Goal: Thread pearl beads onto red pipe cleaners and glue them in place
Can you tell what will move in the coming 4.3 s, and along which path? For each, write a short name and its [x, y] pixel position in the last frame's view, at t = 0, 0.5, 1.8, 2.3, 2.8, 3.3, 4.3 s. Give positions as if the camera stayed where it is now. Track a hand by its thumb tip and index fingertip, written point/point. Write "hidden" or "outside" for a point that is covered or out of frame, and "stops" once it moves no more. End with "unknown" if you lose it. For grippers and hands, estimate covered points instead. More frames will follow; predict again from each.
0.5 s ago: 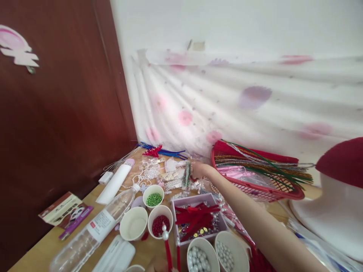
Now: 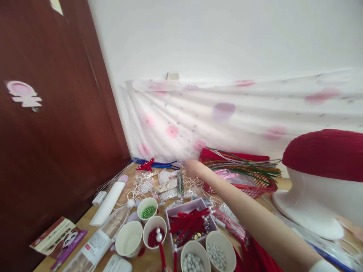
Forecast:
small red lighter: hidden hidden hidden [199, 173] [218, 199] outside outside
right hand: [176, 171]/[176, 166] [220, 235]/[217, 223] [200, 208]/[196, 200] [191, 185]/[189, 177] [218, 213]/[216, 211] outside outside

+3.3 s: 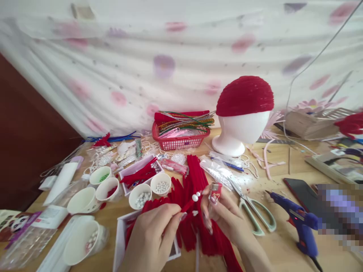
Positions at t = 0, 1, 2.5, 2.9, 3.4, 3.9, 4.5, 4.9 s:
red pipe cleaner with pearl beads: [186, 207] [198, 201] [199, 201] [197, 202] [195, 203] [192, 204] [187, 212] [191, 215]
small red lighter: [215, 193] [218, 201] [219, 202] [226, 196] [237, 204] [220, 206] [213, 204] [209, 204]
left hand: [174, 211]/[180, 216] [187, 204]/[190, 203] [189, 204]/[192, 203] [186, 206]/[190, 203] unknown
right hand: [212, 196]/[203, 197] [216, 185]/[220, 214] [218, 187]/[220, 216] [232, 180]/[224, 209] [209, 197]/[205, 203] [190, 201]/[188, 205] [212, 191]/[215, 221] [209, 192]/[211, 219]

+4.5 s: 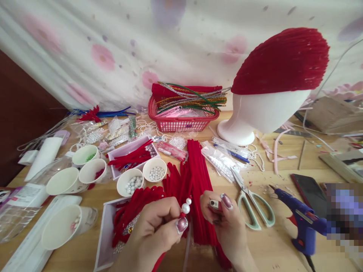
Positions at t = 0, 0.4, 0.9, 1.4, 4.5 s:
red pipe cleaner with pearl beads: [183, 215] [188, 217] [191, 218] [193, 218] [209, 229]
small red lighter: [216, 206] [210, 203] [208, 204] [208, 204] [236, 208]
left hand: [187, 218]/[168, 234] [189, 222]/[171, 235] [193, 221]/[175, 234] [196, 222]/[177, 235] unknown
right hand: [218, 191]/[215, 224] [212, 190]/[210, 219] [209, 191]/[211, 222] [209, 191]/[210, 221] [215, 239]/[213, 231]

